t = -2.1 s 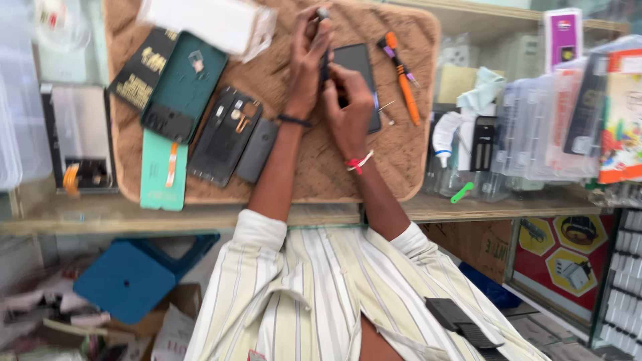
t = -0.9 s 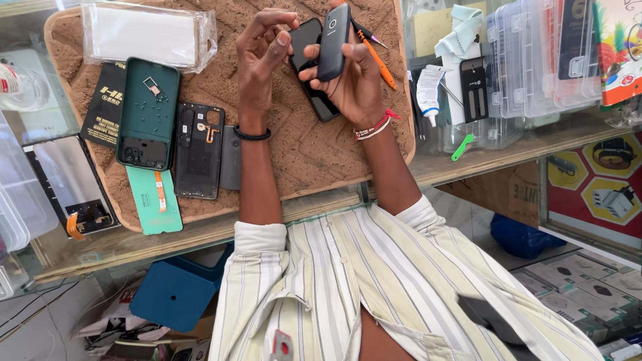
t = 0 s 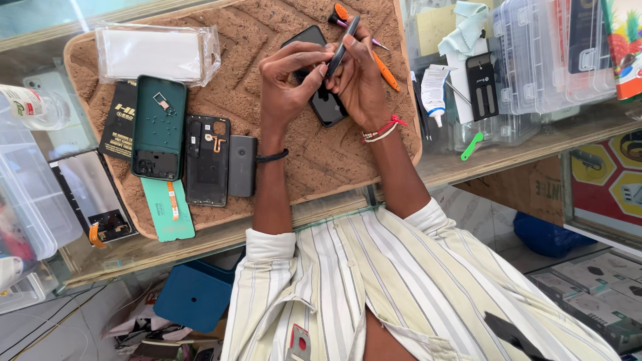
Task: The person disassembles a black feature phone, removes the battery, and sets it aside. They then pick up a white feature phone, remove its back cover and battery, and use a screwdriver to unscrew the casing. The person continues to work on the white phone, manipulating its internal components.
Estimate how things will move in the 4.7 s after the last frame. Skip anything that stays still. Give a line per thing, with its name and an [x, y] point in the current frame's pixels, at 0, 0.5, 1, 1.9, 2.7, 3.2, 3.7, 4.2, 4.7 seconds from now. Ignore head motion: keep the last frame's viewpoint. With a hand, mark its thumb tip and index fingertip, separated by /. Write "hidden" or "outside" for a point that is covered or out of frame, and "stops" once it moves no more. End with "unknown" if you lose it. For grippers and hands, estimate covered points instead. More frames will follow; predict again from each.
keypad feature phone with white inner body: [343, 46] [352, 43] [357, 44] [357, 38] [351, 42] [347, 42] [348, 45] [351, 40] [350, 49]
left hand: [322, 67]/[327, 54] [327, 63]/[332, 42] [330, 71]/[334, 43] [331, 60]/[337, 39] [329, 66]/[337, 36] [327, 67]/[334, 40] [326, 70]/[332, 48] [324, 71]/[332, 58] [328, 78]/[331, 61]
right hand: [356, 40]/[349, 22] [354, 40]/[374, 14] [347, 43]/[377, 11] [348, 50]/[377, 7] [344, 55]/[367, 10] [339, 58]/[364, 10] [337, 60]/[357, 9] [334, 67]/[368, 0] [345, 49]/[362, 6]

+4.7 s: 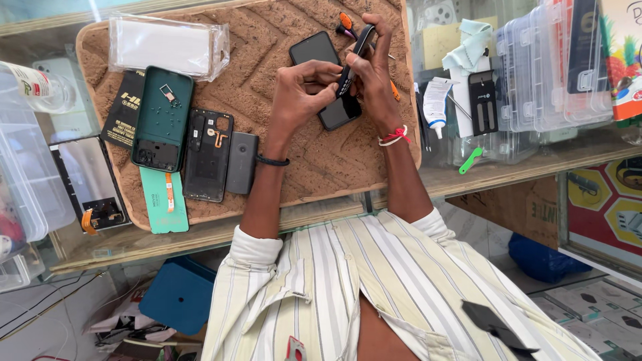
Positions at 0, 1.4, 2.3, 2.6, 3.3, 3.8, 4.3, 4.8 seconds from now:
keypad feature phone with white inner body: [356, 58] [331, 76] [312, 92] [308, 95] [309, 102] [305, 110] [309, 113] [310, 117]
dark blue feature phone back cover: [353, 58] hidden hidden hidden hidden hidden hidden [307, 118]
left hand: [333, 85]/[337, 68] [315, 82]/[321, 44] [291, 87]/[300, 73] [289, 92]/[297, 79] [294, 100]/[299, 92] [294, 109]/[288, 106] [299, 114]/[304, 98] [302, 130]/[305, 99]
right hand: [352, 58]/[369, 17] [313, 95]/[341, 36] [291, 112]/[312, 66] [290, 115]/[309, 72] [295, 120]/[308, 82] [302, 125]/[303, 93] [304, 128]/[306, 96] [300, 145]/[297, 101]

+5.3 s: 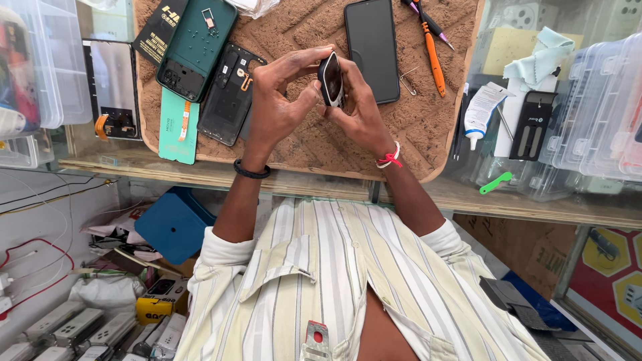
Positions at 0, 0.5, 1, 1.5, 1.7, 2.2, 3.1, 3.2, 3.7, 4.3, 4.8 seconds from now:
keypad feature phone with white inner body: [332, 80] [341, 83] [330, 83] [317, 103] [315, 107] [316, 107] [318, 98] [319, 100] [318, 101] [334, 95] [332, 103]
dark blue feature phone back cover: [324, 78] [325, 80] [327, 81] hidden hidden hidden [318, 98] [319, 100] [318, 101] hidden hidden
left hand: [317, 83]/[326, 47] [328, 89]/[335, 49] [320, 90]/[324, 57] [306, 110]/[312, 78] [307, 111]/[313, 86] [306, 110]/[314, 93] [308, 114]/[311, 98] [307, 115]/[310, 98] [307, 117]/[310, 102] [312, 112]/[313, 102] [279, 102]/[287, 89]
right hand: [320, 111]/[326, 59] [321, 94]/[333, 72] [318, 102]/[324, 65] [313, 118]/[317, 78] [312, 114]/[317, 84] [315, 112]/[316, 81] [321, 112]/[314, 82] [321, 114]/[314, 84] [319, 111]/[312, 84] [330, 108]/[326, 81] [324, 115]/[332, 79]

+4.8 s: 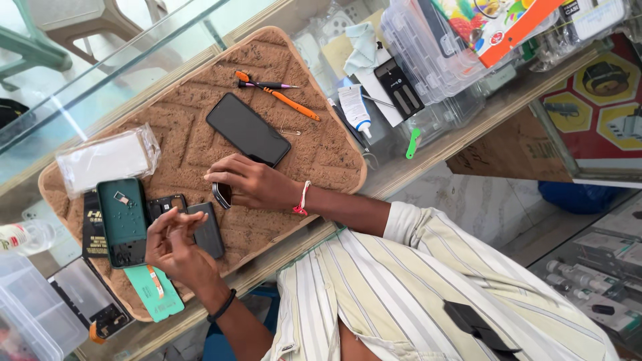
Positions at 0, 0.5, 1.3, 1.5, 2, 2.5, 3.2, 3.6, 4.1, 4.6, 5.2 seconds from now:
keypad feature phone with white inner body: [222, 192] [233, 156] [222, 139] [213, 141] [217, 149] [227, 151] [232, 148] [232, 153] [237, 147] [231, 129] [206, 144]
dark blue feature phone back cover: hidden [233, 156] [222, 139] [214, 141] [220, 146] [232, 147] [236, 145] [235, 151] [241, 145] [225, 144] [207, 143]
left hand: [179, 221]/[177, 209] [181, 141]/[179, 127] [228, 147]/[198, 114] [217, 153]/[192, 113] [229, 151]/[200, 114] [255, 161]/[211, 123] [245, 158]/[216, 126] [248, 164]/[220, 131] [246, 164]/[229, 127] [220, 147]/[167, 126] [213, 150]/[186, 123]
right hand: [224, 203]/[206, 178] [236, 152]/[224, 139] [248, 137]/[240, 143] [242, 145]/[251, 147] [247, 142]/[239, 135] [250, 149]/[234, 136] [248, 148]/[234, 133] [242, 152]/[233, 135] [250, 143]/[241, 130] [263, 131]/[255, 116] [240, 162]/[226, 149]

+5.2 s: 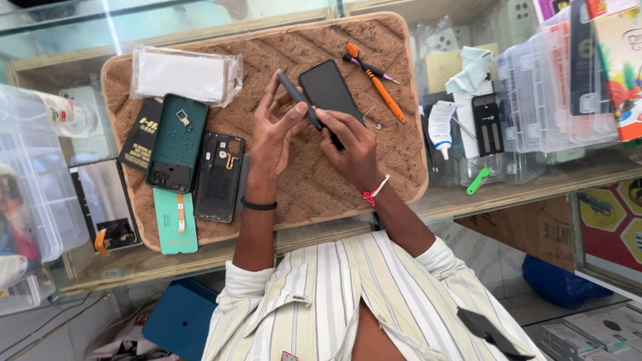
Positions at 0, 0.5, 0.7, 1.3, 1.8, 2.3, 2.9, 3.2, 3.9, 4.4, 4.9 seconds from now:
keypad feature phone with white inner body: [299, 100] [299, 100] [300, 101] [303, 101] [306, 101] [310, 103] [313, 103] [317, 106] [326, 116] [267, 107] [274, 112]
dark blue feature phone back cover: [300, 99] [303, 99] [305, 100] [311, 101] [320, 100] [317, 104] [327, 101] [331, 104] [338, 110] [297, 144] [287, 152]
left hand: [303, 108]/[281, 72] [313, 110]/[273, 66] [317, 114]/[274, 67] [324, 119]/[282, 66] [322, 115]/[286, 67] [319, 115]/[297, 70] [318, 124]/[303, 71] [329, 125]/[309, 70] [339, 143]/[319, 83] [241, 101]/[257, 69] [248, 105]/[267, 73]
right hand: [324, 129]/[320, 112] [326, 129]/[322, 113] [327, 131]/[325, 117] [324, 129]/[328, 122] [327, 124]/[328, 113] [326, 124]/[326, 110] [327, 123]/[328, 108] [330, 122]/[330, 109] [343, 110]/[342, 99] [311, 135]/[314, 124] [348, 124]/[348, 135]

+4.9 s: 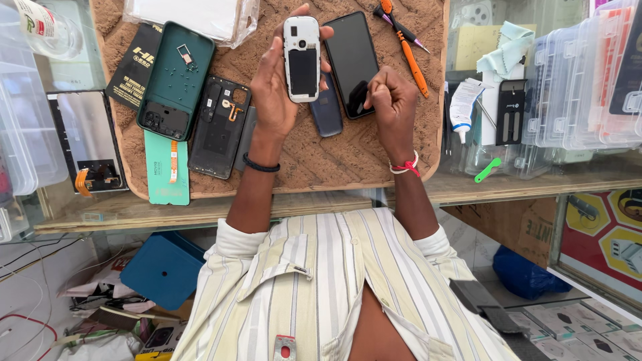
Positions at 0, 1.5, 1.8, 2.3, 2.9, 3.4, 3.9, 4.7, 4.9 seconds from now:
keypad feature phone with white inner body: [302, 59] [317, 73] [317, 72] [314, 71] [258, 57] [263, 58] [268, 59] [288, 60] [287, 59]
dark blue feature phone back cover: [325, 108] [325, 108] [325, 108] [325, 108] [325, 108] [325, 108] [313, 90] [325, 89] [325, 89]
black smartphone: [353, 64] [353, 64] [353, 64] [353, 64] [354, 60] [359, 48] [356, 39] stops
left hand: [274, 45]/[300, 10] [283, 55]/[324, 30] [289, 55]/[322, 22] [290, 46]/[322, 11] [223, 34]/[254, 7] [233, 36]/[264, 36] [236, 39]/[276, 32] [258, 34]/[296, 9] [258, 34]/[292, 5]
right hand: [379, 87]/[376, 100] [385, 95]/[380, 103] [371, 83]/[388, 76] [362, 78]/[362, 70] [344, 101]/[374, 54] [354, 81]/[369, 56] [313, 117]/[320, 89] [355, 77]/[340, 58] [347, 65]/[347, 53]

